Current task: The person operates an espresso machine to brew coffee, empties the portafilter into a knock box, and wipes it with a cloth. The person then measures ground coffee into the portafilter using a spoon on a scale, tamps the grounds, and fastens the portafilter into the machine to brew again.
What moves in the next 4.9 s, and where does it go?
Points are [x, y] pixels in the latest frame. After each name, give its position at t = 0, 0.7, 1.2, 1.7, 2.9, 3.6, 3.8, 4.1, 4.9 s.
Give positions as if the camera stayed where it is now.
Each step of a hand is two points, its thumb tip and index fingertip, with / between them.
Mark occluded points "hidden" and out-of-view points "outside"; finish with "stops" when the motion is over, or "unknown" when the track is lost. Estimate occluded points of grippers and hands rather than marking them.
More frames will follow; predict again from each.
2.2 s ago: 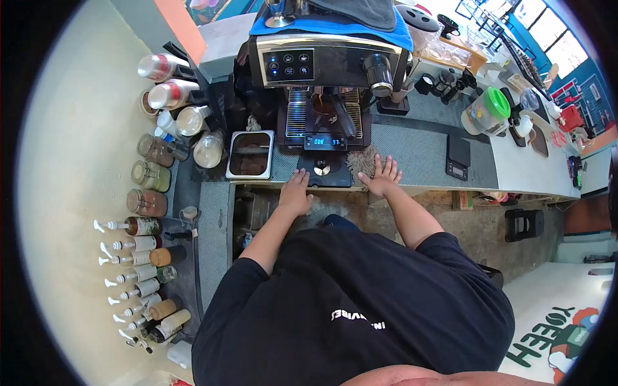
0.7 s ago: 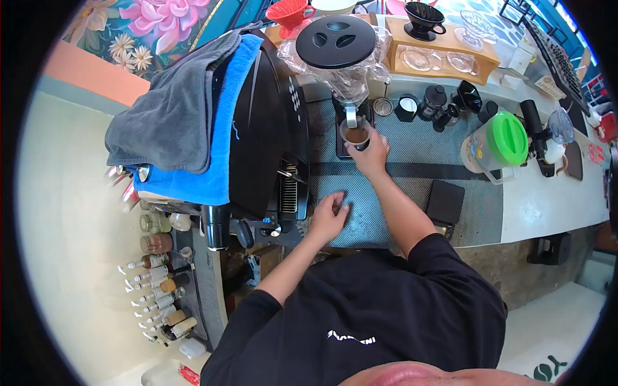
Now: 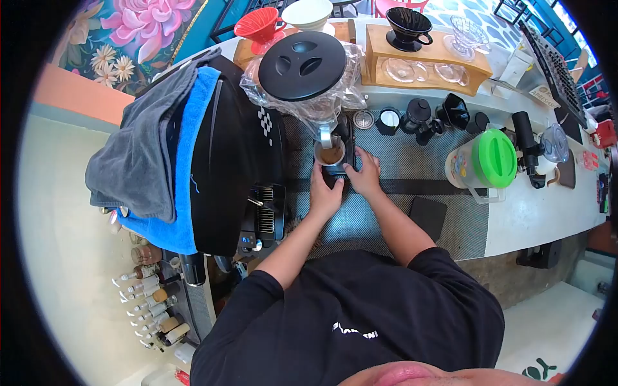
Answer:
left hand: [340, 180]/[318, 157] [343, 224]/[338, 212] [301, 257]/[303, 246] [230, 260]/[235, 263] [156, 238]/[138, 227] stops
right hand: [346, 166]/[357, 148] [349, 195]/[356, 182] [302, 239]/[310, 246] [295, 234]/[303, 247] stops

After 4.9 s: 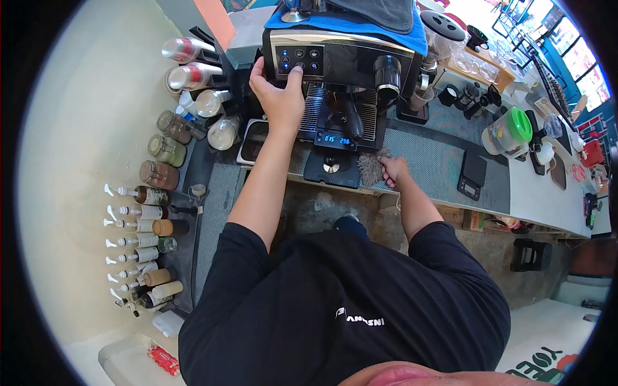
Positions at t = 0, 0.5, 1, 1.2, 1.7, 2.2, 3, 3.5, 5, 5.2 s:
right hand: [380, 157]/[384, 171] [380, 158]/[384, 171] [380, 158]/[384, 171] [380, 158]/[384, 171] [380, 157]/[384, 171] [380, 157]/[384, 171] [380, 157]/[384, 171] [380, 157]/[384, 171] [356, 180]/[358, 162] [357, 180]/[358, 161]

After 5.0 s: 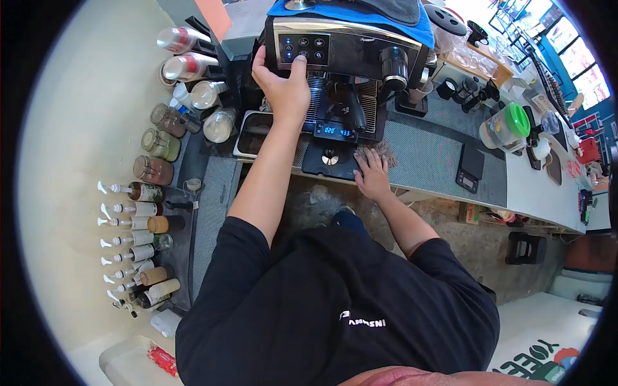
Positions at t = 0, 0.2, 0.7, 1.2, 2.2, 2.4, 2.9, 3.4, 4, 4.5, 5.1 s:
black digital scale with blue display: [337, 124] [337, 124] [337, 124] [337, 124] [337, 124] [337, 122] [337, 122] [334, 123] [340, 126] [379, 143] [408, 154]
left hand: [301, 58]/[265, 50] [301, 58]/[264, 50] [301, 56]/[266, 50] [301, 56]/[266, 51] [308, 158]/[303, 149] [316, 141]/[308, 128] [317, 132]/[309, 117] [323, 119]/[316, 110] [332, 113]/[334, 113] [330, 118]/[331, 114] [330, 129]/[326, 126]
right hand: [355, 172]/[357, 154] [356, 172]/[357, 153] [356, 171]/[357, 153] [356, 171]/[357, 153] [367, 163]/[369, 156] [356, 152]/[370, 137] [350, 147]/[366, 130] [351, 135]/[357, 124] [357, 137]/[358, 125] [401, 162]/[400, 149] [423, 171]/[421, 163]

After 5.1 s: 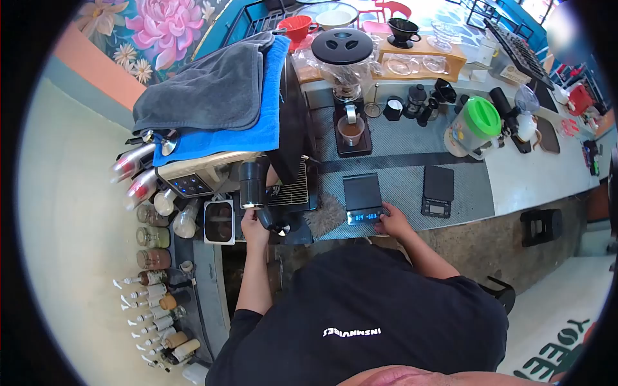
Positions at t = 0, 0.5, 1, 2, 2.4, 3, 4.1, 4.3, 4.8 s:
grey shaggy cloth: [325, 214] hidden hidden [251, 233] [240, 225] [215, 253] [206, 259] [202, 257] [205, 254]
portafilter with black handle: [265, 215] [265, 215] [252, 198] [223, 194] [239, 206] [220, 227] [217, 225] [222, 226] [203, 247]
left hand: [267, 210]/[264, 207] [267, 223]/[261, 216] [313, 243]/[316, 231] [235, 234]/[244, 223] [225, 225]/[234, 215] [202, 259]/[205, 246] [191, 264]/[196, 251] [189, 263]/[193, 250] [210, 262]/[207, 253]
right hand: [381, 215]/[379, 204] [275, 197]/[270, 204] [254, 194]/[253, 199] [216, 186]/[216, 184] [234, 208]/[237, 208] [228, 239]/[226, 228] [223, 240]/[219, 226] [226, 240]/[226, 233] [212, 267]/[212, 258]

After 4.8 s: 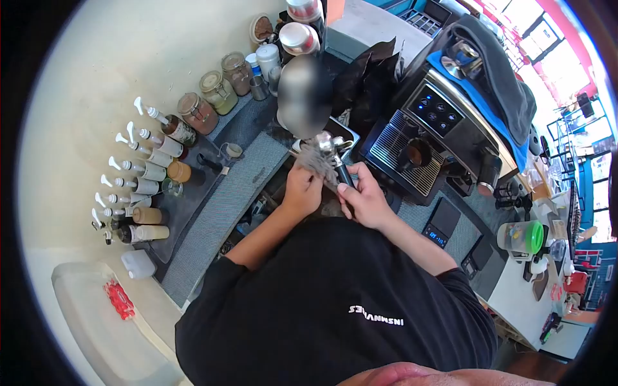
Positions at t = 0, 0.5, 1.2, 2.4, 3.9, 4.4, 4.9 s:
grey shaggy cloth: [315, 162] [360, 213] [417, 222] [403, 208] stops
portafilter with black handle: [334, 157] [381, 223] [466, 239] [451, 216] stops
left hand: [317, 176]/[323, 165] [360, 198]/[362, 208] [411, 203]/[415, 210] [400, 213]/[390, 212] [432, 226]/[419, 226] [473, 189]/[471, 166] [480, 185]/[475, 164]
right hand: [340, 187]/[342, 178] [407, 228]/[392, 223] [462, 253]/[456, 246] [450, 227]/[464, 216] [466, 238]/[465, 239] [470, 179]/[480, 170] [483, 180]/[486, 174]

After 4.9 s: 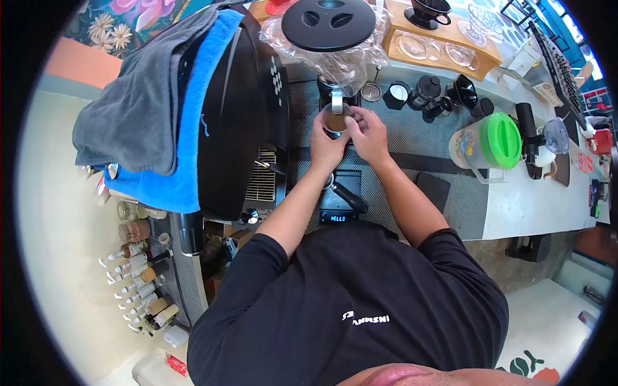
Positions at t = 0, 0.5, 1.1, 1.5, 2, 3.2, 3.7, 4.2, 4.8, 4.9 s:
right hand: [350, 122]/[352, 110] [347, 120]/[346, 111] [349, 118]/[344, 113] [354, 112]/[352, 108] [344, 121]/[341, 117] [347, 125]/[345, 120] stops

